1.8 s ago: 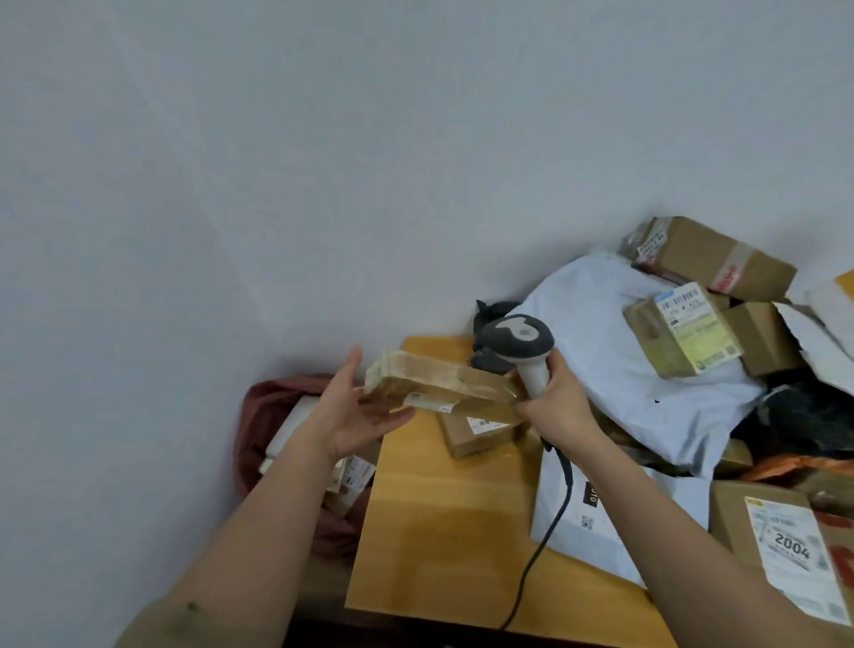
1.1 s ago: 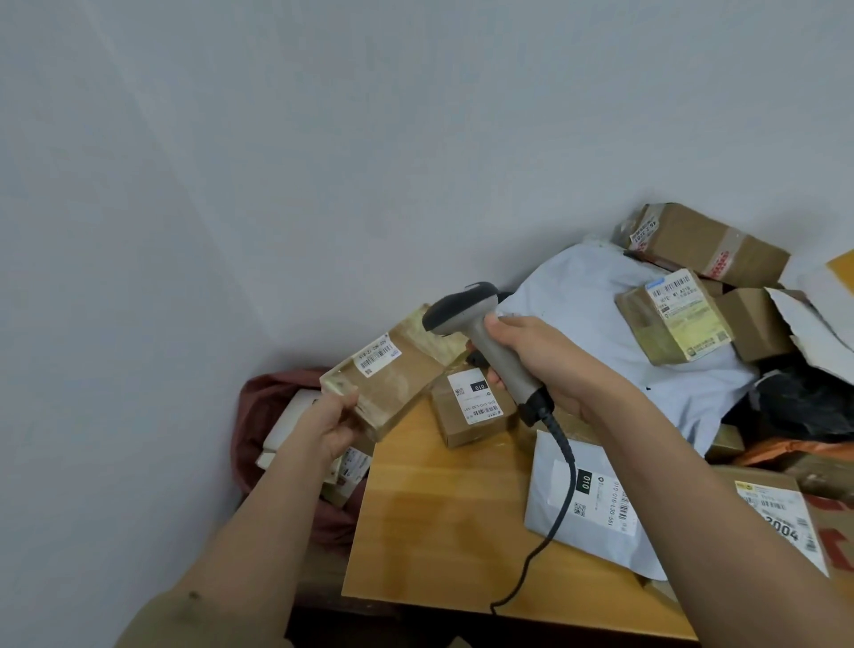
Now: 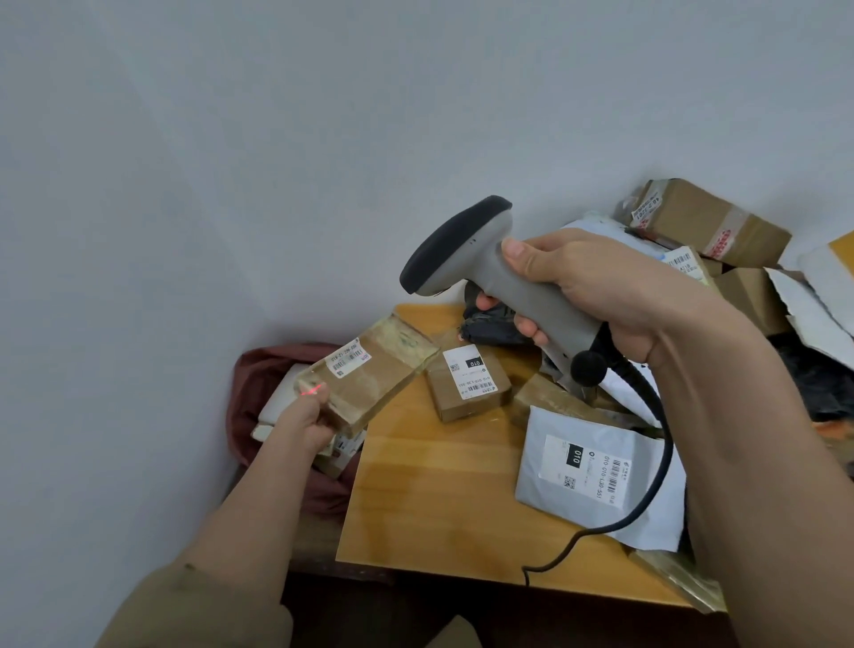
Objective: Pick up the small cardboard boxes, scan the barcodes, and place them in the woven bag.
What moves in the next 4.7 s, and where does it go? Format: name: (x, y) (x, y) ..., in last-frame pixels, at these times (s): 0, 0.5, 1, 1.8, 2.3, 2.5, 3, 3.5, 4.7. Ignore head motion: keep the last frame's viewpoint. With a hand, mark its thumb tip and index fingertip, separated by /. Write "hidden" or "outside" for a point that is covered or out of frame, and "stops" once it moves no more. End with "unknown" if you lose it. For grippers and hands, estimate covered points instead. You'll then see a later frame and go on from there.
handheld barcode scanner: (507, 278) (442, 302) (363, 319) (353, 337) (409, 316) (491, 327) (674, 402) (704, 423) (524, 399)
flat taped cardboard box: (368, 371) (325, 418) (284, 425) (275, 390) (273, 398) stops
small grey mailer bag: (598, 477) (598, 477) (598, 477) (598, 477) (598, 477) (598, 477) (598, 481) (583, 473) (465, 474)
left hand: (332, 387)/(338, 384) (287, 434)/(295, 434) (249, 427)/(255, 429) (257, 406)/(250, 419) (308, 363)/(321, 368) (369, 370)/(379, 373) (544, 432)/(514, 427) (529, 429)/(527, 429) (418, 480)/(402, 491)
right hand: (496, 240)/(483, 288) (429, 267)/(421, 312) (337, 299)/(346, 322) (330, 338)/(346, 344) (386, 313)/(393, 320) (465, 321)/(468, 331) (642, 393)/(643, 402) (668, 412)/(670, 420) (503, 391)/(505, 395)

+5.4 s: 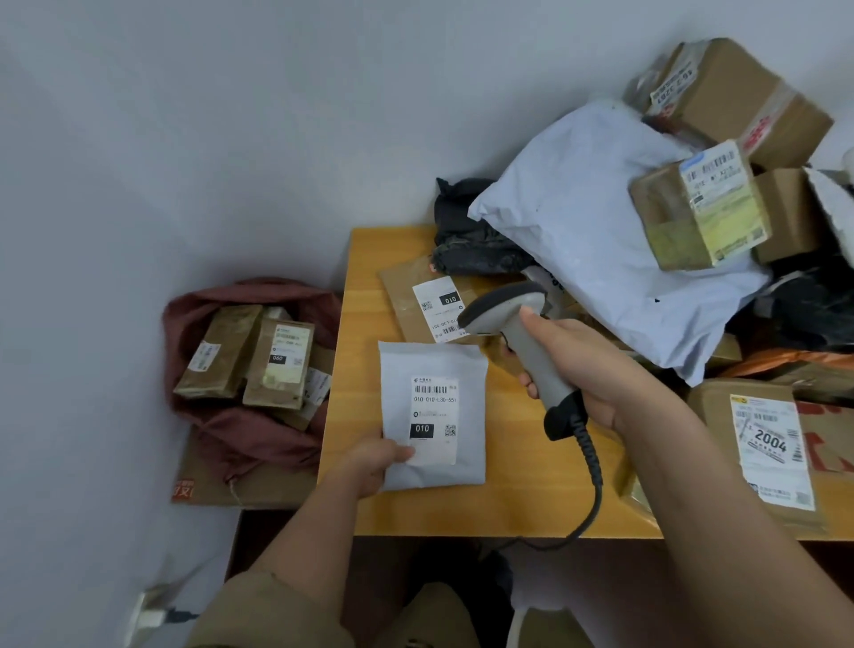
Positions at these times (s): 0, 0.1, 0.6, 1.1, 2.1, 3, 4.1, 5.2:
handheld barcode scanner: (524, 339) (512, 327) (485, 273) (554, 247) (320, 251) (312, 252) (529, 292) (484, 356)
small grey mailer bag: (434, 413) (417, 402) (365, 338) (371, 332) (226, 319) stops
small cardboard box with red sticker: (427, 303) (427, 303) (427, 303) (427, 303) (427, 303) (427, 303) (435, 376) (398, 413)
left hand: (414, 457)/(414, 440) (400, 440)/(397, 419) (359, 379)/(352, 354) (366, 371)/(359, 347) (209, 344)/(196, 337) (251, 344)/(253, 337) (443, 412)/(422, 391) (406, 433)/(338, 399)
right hand: (514, 306)/(501, 338) (506, 294)/(490, 326) (477, 228)/(454, 274) (550, 192)/(516, 254) (296, 228)/(305, 257) (293, 235)/(300, 254) (506, 277)/(504, 303) (461, 360)/(467, 355)

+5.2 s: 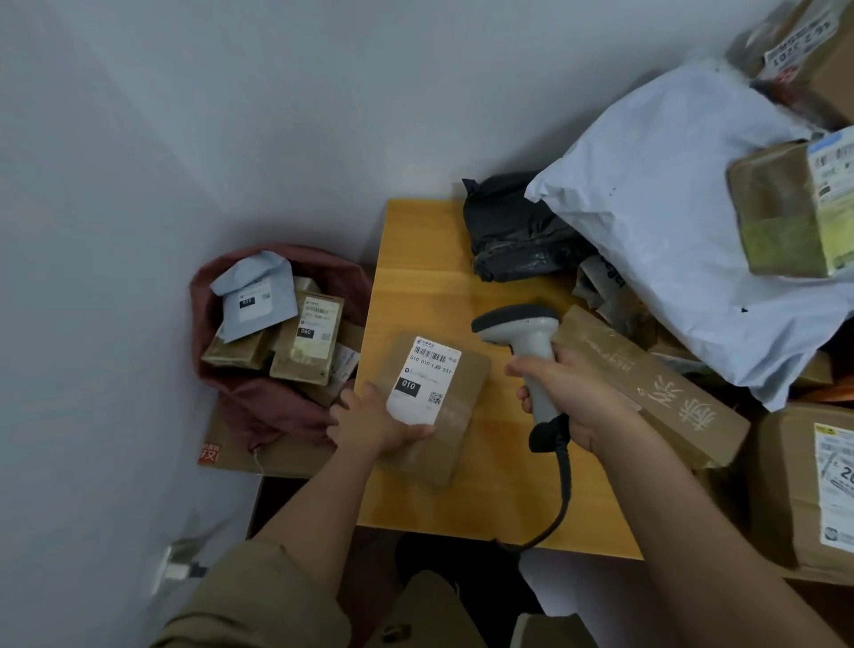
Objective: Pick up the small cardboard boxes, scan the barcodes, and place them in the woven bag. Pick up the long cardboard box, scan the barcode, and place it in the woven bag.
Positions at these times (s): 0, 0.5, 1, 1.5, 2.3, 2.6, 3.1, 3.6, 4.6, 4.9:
handheld barcode scanner: (531, 358) (506, 405) (530, 321) (512, 264) (489, 246) (396, 272) (294, 253) (306, 242) outside outside
small cardboard box with red sticker: (427, 405) (435, 415) (415, 363) (385, 332) (330, 339) (255, 370) (216, 296) (224, 297) (240, 311) (240, 311)
long cardboard box: (651, 387) (651, 387) (651, 387) (651, 387) (651, 387) (651, 387) (651, 387) (651, 387) (651, 387) (713, 399)
left hand: (435, 428)/(365, 384) (436, 432)/(402, 417) (410, 392)/(406, 387) (388, 362)/(382, 362) (307, 339)/(311, 357) (237, 378)/(252, 396) (225, 326)/(213, 332) (236, 318)/(238, 313) (560, 351)/(544, 331) (588, 373)/(632, 326)
right hand: (505, 361)/(511, 354) (478, 418)/(495, 389) (509, 299)/(507, 303) (505, 207)/(475, 247) (452, 227)/(453, 248) (360, 263)/(367, 272) (271, 249)/(279, 257) (284, 237)/(293, 244) (809, 347)/(799, 346) outside

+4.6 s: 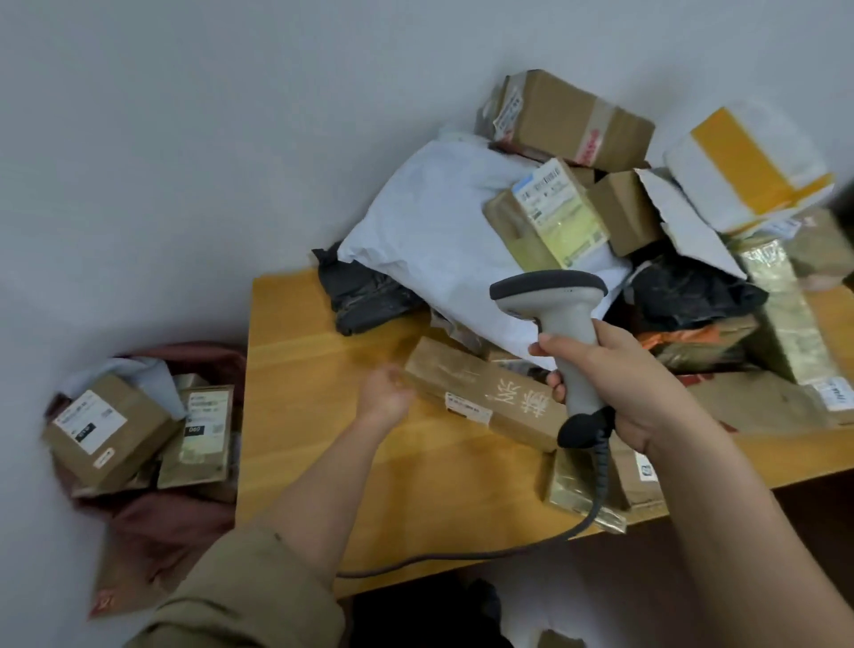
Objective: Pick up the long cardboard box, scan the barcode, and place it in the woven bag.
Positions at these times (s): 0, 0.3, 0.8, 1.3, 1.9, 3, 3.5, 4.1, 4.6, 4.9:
handheld barcode scanner: (568, 337) (630, 367) (573, 339) (415, 301) (396, 295) (456, 283) (431, 295) (379, 309) (414, 295) (452, 288)
long cardboard box: (487, 394) (486, 395) (429, 421) (314, 359) (280, 313) (336, 345) (331, 333) (228, 306) (265, 305) (306, 309)
left hand: (414, 382)/(401, 368) (447, 393)/(472, 343) (404, 452)/(395, 391) (306, 403)/(318, 394) (307, 340)/(326, 337) (228, 367)/(252, 380) (256, 394)/(292, 384) (279, 363)/(316, 336) (297, 341)/(316, 323) (178, 345)/(211, 339)
right hand: (532, 334)/(535, 334) (598, 360)/(596, 359) (542, 331)/(543, 331) (377, 326)/(394, 307) (338, 317)/(380, 285) (409, 270)/(437, 282) (383, 291)/(415, 287) (319, 313)/(365, 296) (350, 305)/(399, 281) (393, 295)/(432, 278)

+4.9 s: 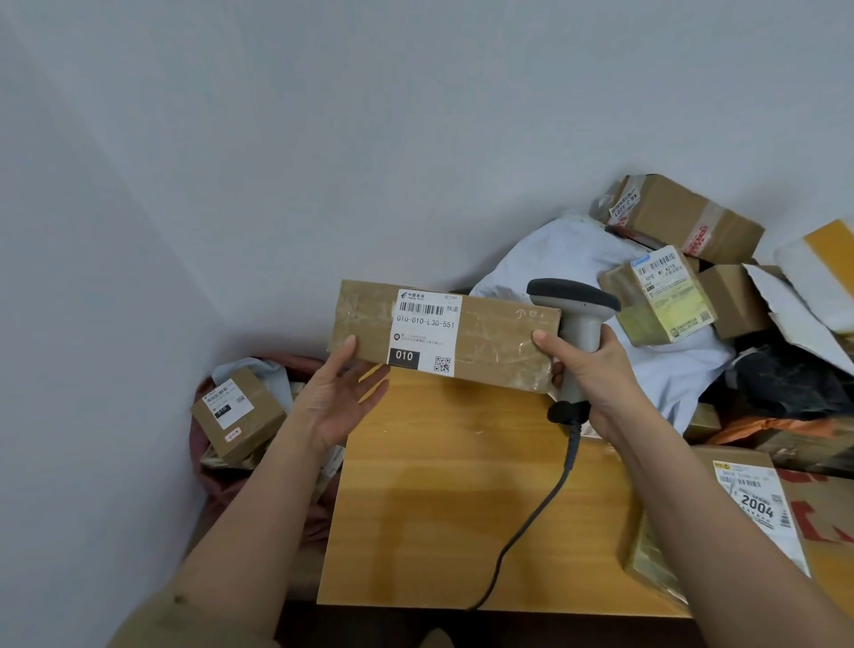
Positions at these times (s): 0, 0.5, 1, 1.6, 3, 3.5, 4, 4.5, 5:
handheld barcode scanner: (578, 334) (521, 333) (514, 316) (529, 322) (346, 367) (396, 387) (369, 379) (320, 388) (325, 444)
long cardboard box: (444, 335) (411, 374) (385, 360) (372, 378) (304, 426) (316, 431) (314, 427) (255, 427) (246, 459)
left hand: (359, 343)/(373, 345) (354, 387)/(353, 394) (347, 384)/(344, 399) (331, 399)/(341, 419) (310, 461)/(291, 480) (325, 471)/(317, 487) (319, 467)/(314, 477) (234, 476)/(231, 481) (203, 492)/(201, 494)
right hand: (531, 331)/(559, 325) (524, 308)/(504, 333) (509, 282)/(490, 315) (516, 293)/(501, 320) (327, 373)/(338, 369) (379, 395)/(386, 392) (350, 391)/(360, 384) (300, 402)/(307, 394) (303, 455)/(328, 443)

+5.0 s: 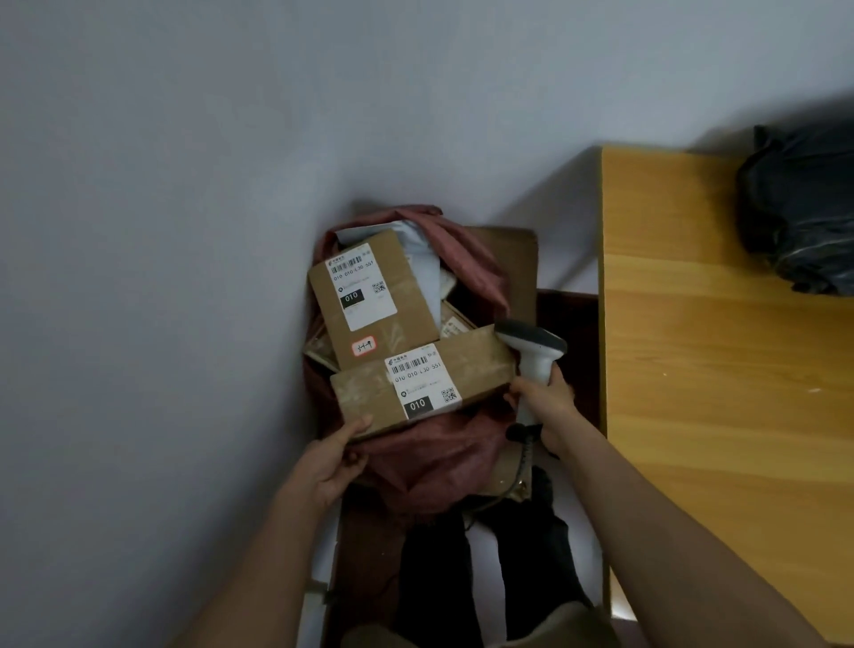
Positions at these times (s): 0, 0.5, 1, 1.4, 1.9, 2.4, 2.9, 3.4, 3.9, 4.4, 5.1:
handheld barcode scanner: (534, 366) (548, 376) (566, 332) (564, 339) (557, 333) (574, 293) (587, 259) (642, 224) (698, 76) outside outside
long cardboard box: (424, 381) (426, 383) (441, 377) (441, 378) (441, 378) (441, 378) (441, 378) (441, 378) (441, 378) hidden hidden
red woven bag: (411, 358) (415, 364) (431, 360) (426, 357) (429, 361) (430, 345) (429, 335) (440, 326) (434, 310) (417, 280) (461, 259)
left hand: (372, 423)/(368, 424) (371, 422)/(367, 421) (405, 413)/(394, 412) (372, 440)/(367, 439) (378, 465)/(391, 439) (339, 432)/(360, 417) (315, 412)/(320, 395) (290, 353)/(300, 329) (294, 293)/(305, 281) (122, 153)/(131, 110) (60, 44)/(70, 14)
right hand: (509, 383)/(529, 360) (527, 395)/(546, 370) (537, 356)/(552, 317) (531, 363)/(546, 343) (522, 366)/(548, 335) (530, 303)/(542, 291) (558, 292)/(565, 261) (606, 251)/(626, 232) (634, 126)/(678, 95) outside outside

